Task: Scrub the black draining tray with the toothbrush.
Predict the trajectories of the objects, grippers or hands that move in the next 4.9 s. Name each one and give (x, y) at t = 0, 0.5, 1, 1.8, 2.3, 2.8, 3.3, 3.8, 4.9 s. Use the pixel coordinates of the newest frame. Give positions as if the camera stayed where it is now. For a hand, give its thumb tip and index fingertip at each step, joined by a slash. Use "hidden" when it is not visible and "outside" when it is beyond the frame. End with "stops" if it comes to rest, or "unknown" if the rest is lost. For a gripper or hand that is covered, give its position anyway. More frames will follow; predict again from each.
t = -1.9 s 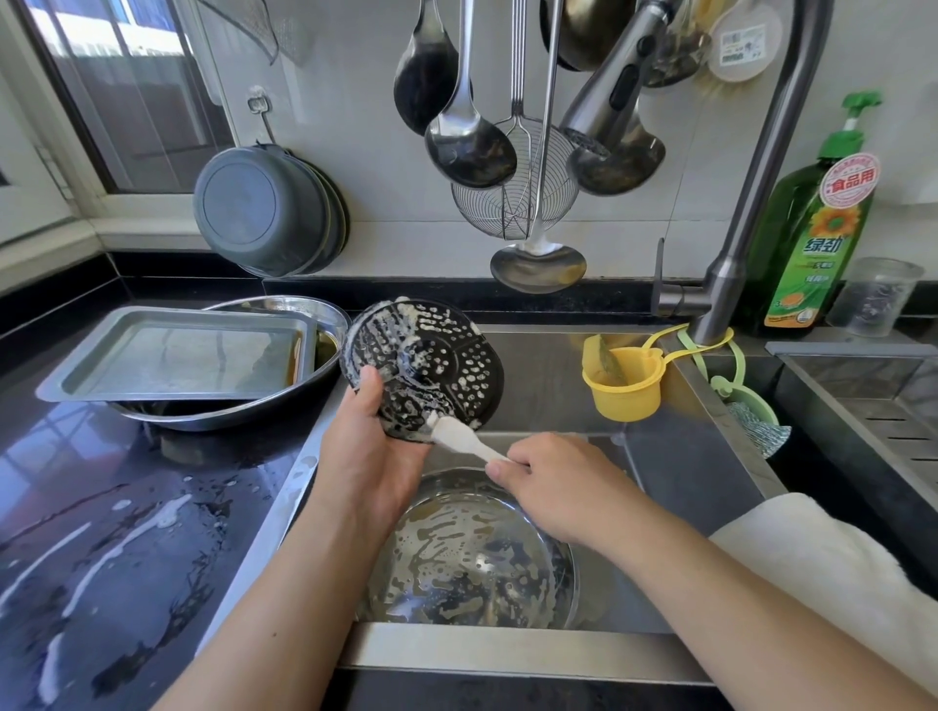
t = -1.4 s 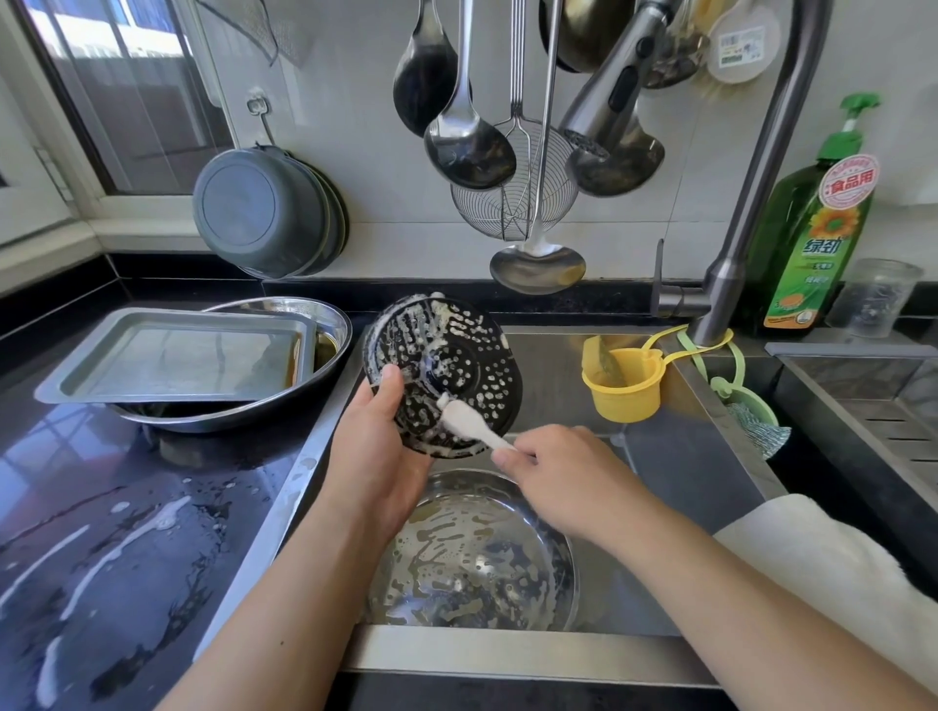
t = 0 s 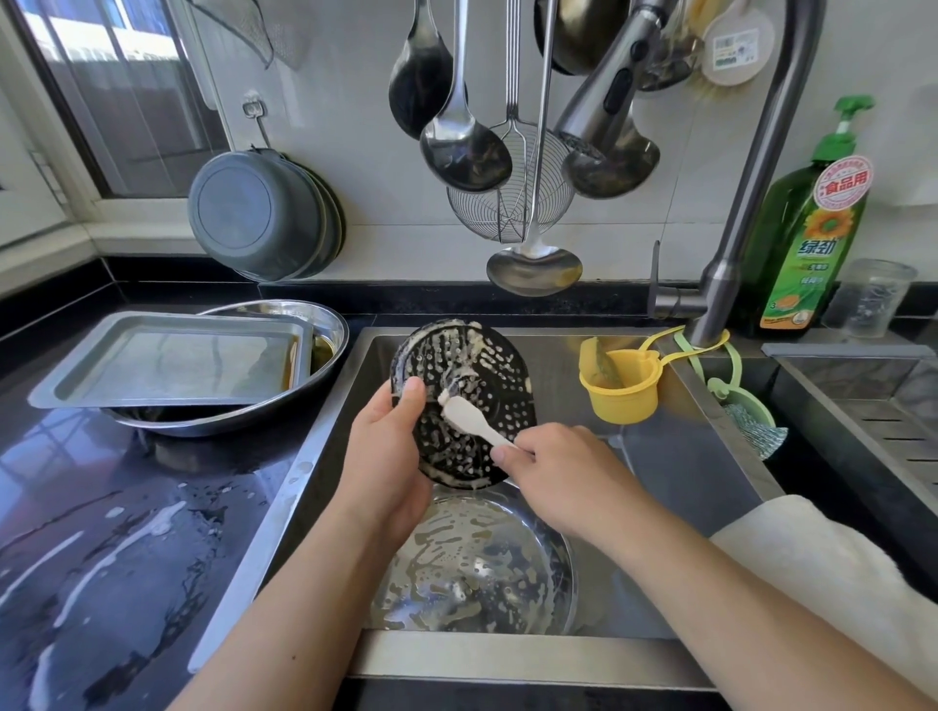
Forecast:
white toothbrush: (485, 430) (518, 404) (517, 403) (508, 414) (489, 434) (484, 438) (518, 410) (527, 402) (518, 410)
left hand: (418, 386)/(445, 370) (424, 385)/(447, 372) (420, 381)/(442, 366) (436, 386)/(461, 377) (426, 388)/(451, 380) (414, 390)/(437, 379) (443, 418)/(448, 389) (459, 437)/(462, 405) (452, 428)/(458, 401)
right hand: (494, 439)/(535, 482) (523, 415)/(555, 463) (517, 418)/(550, 469) (514, 427)/(555, 474) (501, 447)/(546, 486) (494, 447)/(539, 489) (526, 419)/(566, 465) (533, 412)/(559, 461) (525, 420)/(556, 466)

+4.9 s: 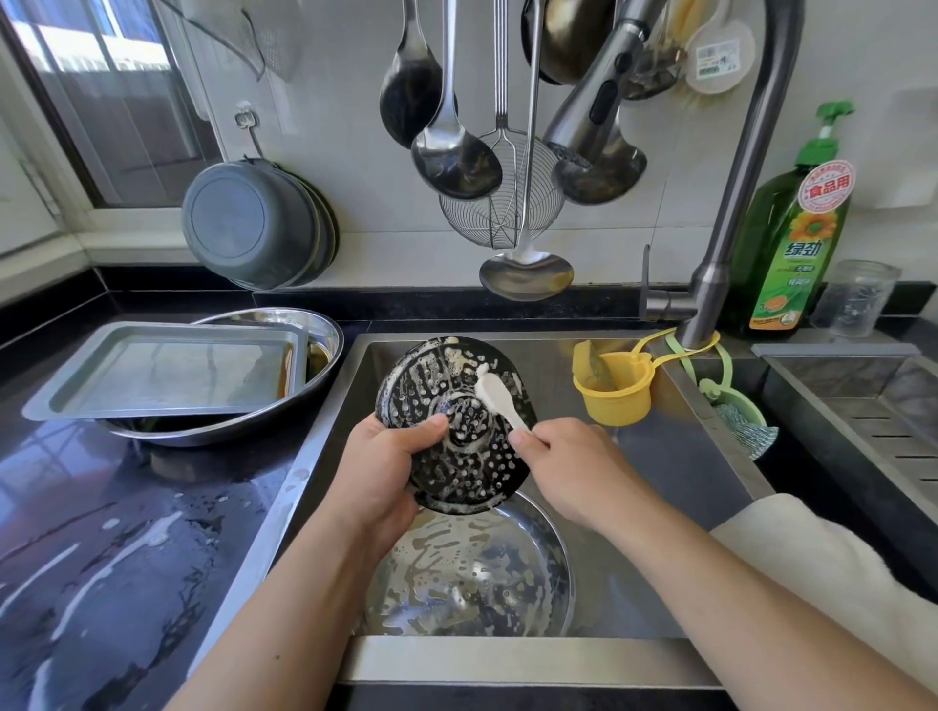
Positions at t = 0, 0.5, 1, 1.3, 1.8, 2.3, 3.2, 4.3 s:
white toothbrush: (511, 415) (535, 404) (534, 401) (539, 400) (503, 409) (526, 397) (540, 402) (512, 414)
left hand: (446, 433)/(452, 407) (445, 433)/(453, 410) (450, 436)/(459, 413) (455, 438)/(465, 416) (455, 436)/(465, 415) (458, 439)/(469, 422) (455, 436)/(466, 421) (446, 428)/(454, 411)
right hand: (518, 424)/(549, 470) (538, 414)/(564, 461) (535, 414)/(562, 461) (540, 409)/(565, 458) (509, 423)/(546, 469) (525, 408)/(553, 457) (537, 411)/(555, 458) (515, 427)/(552, 468)

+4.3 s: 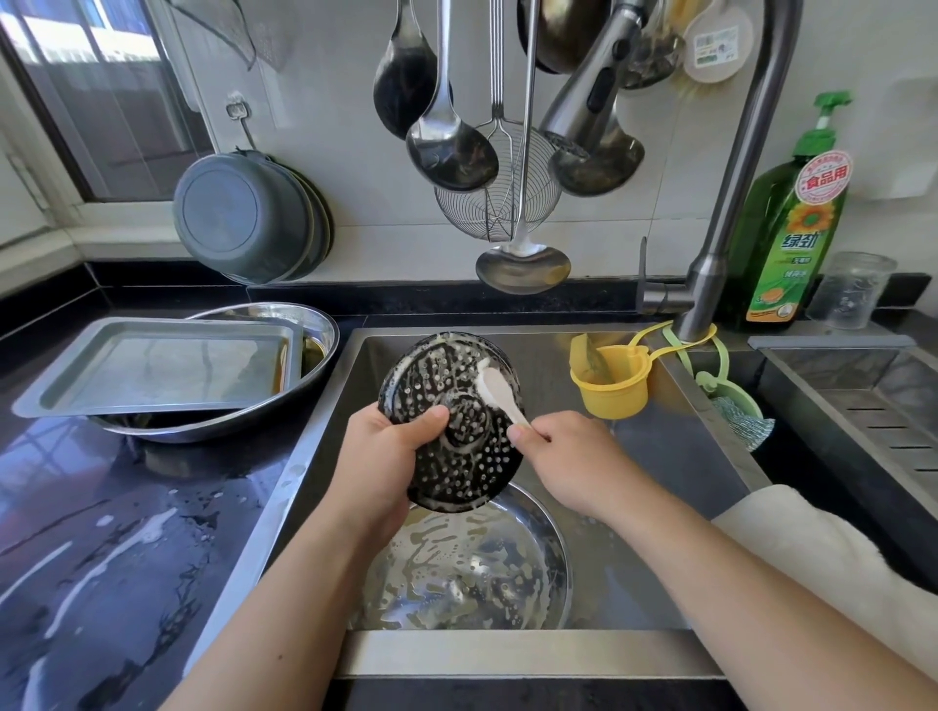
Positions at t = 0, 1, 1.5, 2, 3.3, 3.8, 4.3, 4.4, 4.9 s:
round black perforated draining tray: (453, 421) (433, 406) (438, 405) (423, 398) (423, 404) (429, 409) (420, 408) (426, 408) (413, 401)
white toothbrush: (510, 408) (516, 394) (519, 395) (489, 420) (487, 448) (490, 454) (480, 463) (491, 458) (488, 448)
left hand: (444, 421)/(452, 404) (425, 405)/(419, 383) (428, 405)/(431, 382) (412, 399)/(413, 374) (413, 405)/(415, 384) (419, 409)/(424, 387) (409, 405)/(411, 387) (413, 406)/(416, 386) (399, 398)/(398, 381)
right hand: (513, 421)/(550, 461) (531, 398)/(538, 447) (527, 400)/(541, 452) (500, 422)/(520, 474) (496, 450)/(533, 493) (503, 454)/(539, 495) (491, 466)/(522, 510) (502, 455)/(533, 499) (500, 450)/(531, 495)

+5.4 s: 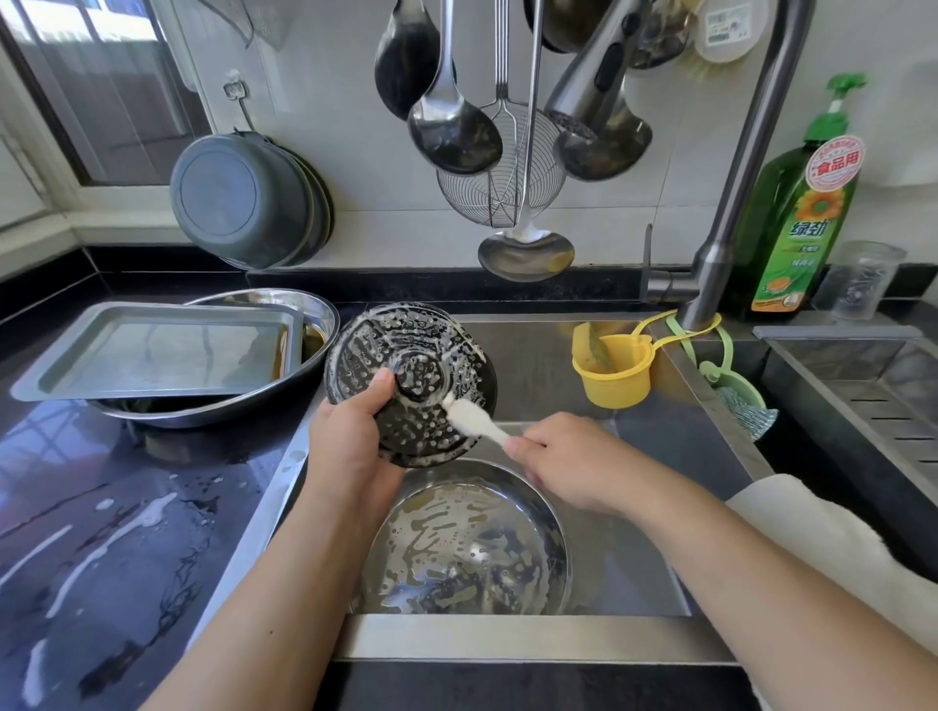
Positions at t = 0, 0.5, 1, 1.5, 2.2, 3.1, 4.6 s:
round black perforated draining tray: (412, 383) (428, 378) (451, 371) (437, 364) (400, 368) (432, 378) (427, 379)
white toothbrush: (491, 431) (491, 417) (455, 428) (462, 423) (483, 420) (527, 383) (511, 394)
left hand: (399, 381)/(407, 368) (384, 364)/(428, 359) (403, 358)/(458, 357) (382, 354)/(431, 345) (351, 369)/(359, 345) (384, 363)/(390, 343) (380, 361)/(387, 343)
right hand: (501, 435)/(533, 480) (501, 420)/(532, 470) (465, 435)/(496, 487) (475, 428)/(509, 479) (496, 423)/(527, 473) (537, 391)/(553, 444) (518, 399)/(540, 451)

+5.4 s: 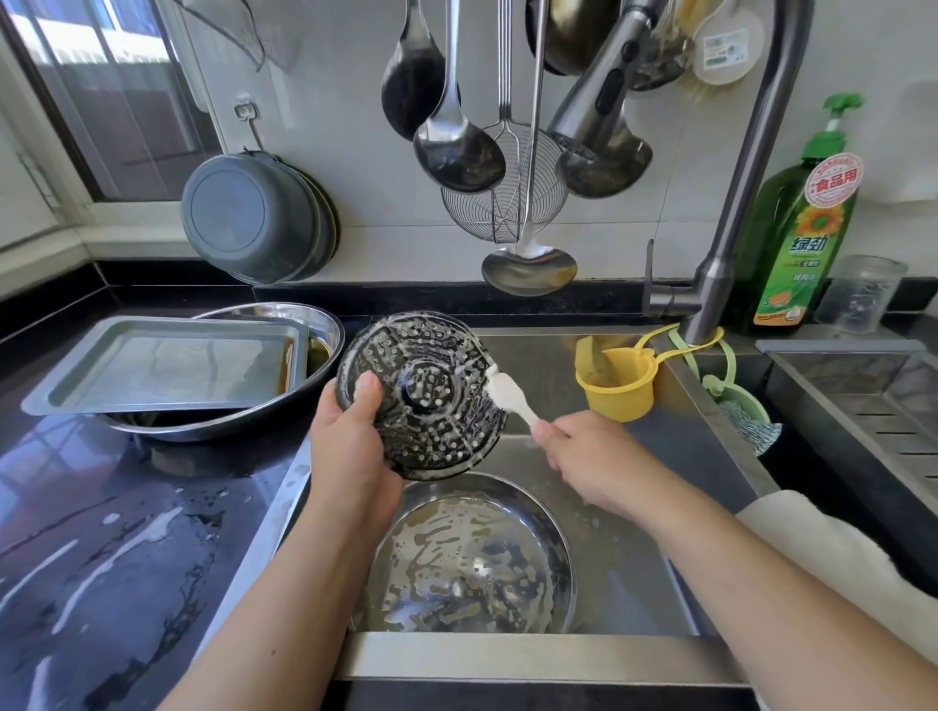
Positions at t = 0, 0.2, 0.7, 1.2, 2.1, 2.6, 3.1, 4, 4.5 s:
round black perforated draining tray: (422, 393) (416, 393) (435, 400) (431, 398) (412, 396) (476, 408) (486, 405) (518, 419) (530, 453)
white toothbrush: (523, 410) (488, 458) (518, 412) (523, 409) (480, 474) (555, 367) (544, 416) (505, 460) (514, 450)
left hand: (374, 380)/(380, 360) (366, 380)/(374, 361) (388, 379)/(398, 363) (385, 379)/(395, 362) (363, 388)/(369, 368) (456, 414)/(470, 406) (452, 425)/(480, 413) (450, 446)/(475, 384) (468, 459)/(495, 394)
right hand: (530, 414)/(551, 466) (497, 460)/(529, 508) (525, 418)/(548, 468) (531, 415)/(553, 465) (489, 474)/(525, 521) (565, 376)/(568, 429) (554, 414)/(579, 463) (517, 455)/(583, 500) (523, 446)/(590, 475)

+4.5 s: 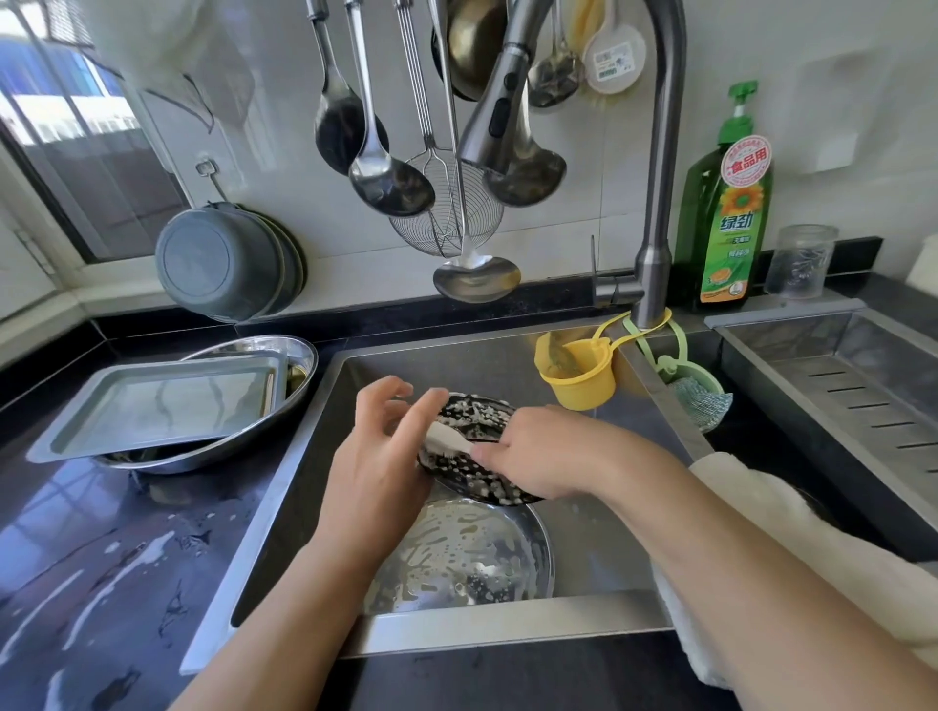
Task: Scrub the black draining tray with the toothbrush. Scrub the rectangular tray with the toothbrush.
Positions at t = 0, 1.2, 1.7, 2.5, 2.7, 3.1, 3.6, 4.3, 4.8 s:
round black perforated draining tray: (476, 446) (521, 473) (474, 562) (441, 562) stops
white toothbrush: (460, 444) (533, 423) (510, 450) (369, 434) (357, 445) (374, 435) (555, 341) (585, 259) (577, 256)
rectangular metal tray: (166, 406) (166, 406) (166, 406) (166, 406) (163, 404) (136, 408) (280, 328) (466, 479) (471, 434)
left hand: (426, 458)/(437, 396) (463, 479)/(478, 479) (454, 571)/(475, 552) (48, 483)/(63, 446) (13, 499)/(40, 476) outside/(4, 436) (124, 331)/(102, 309) (389, 418)/(401, 423) (370, 418)/(386, 425)
right hand: (470, 440)/(529, 458) (544, 415)/(576, 440) (520, 449)/(555, 478) (381, 446)/(412, 461) (373, 458)/(400, 470) (389, 451)/(415, 469) (567, 366)/(604, 398) (590, 279)/(597, 291) (594, 275)/(601, 283)

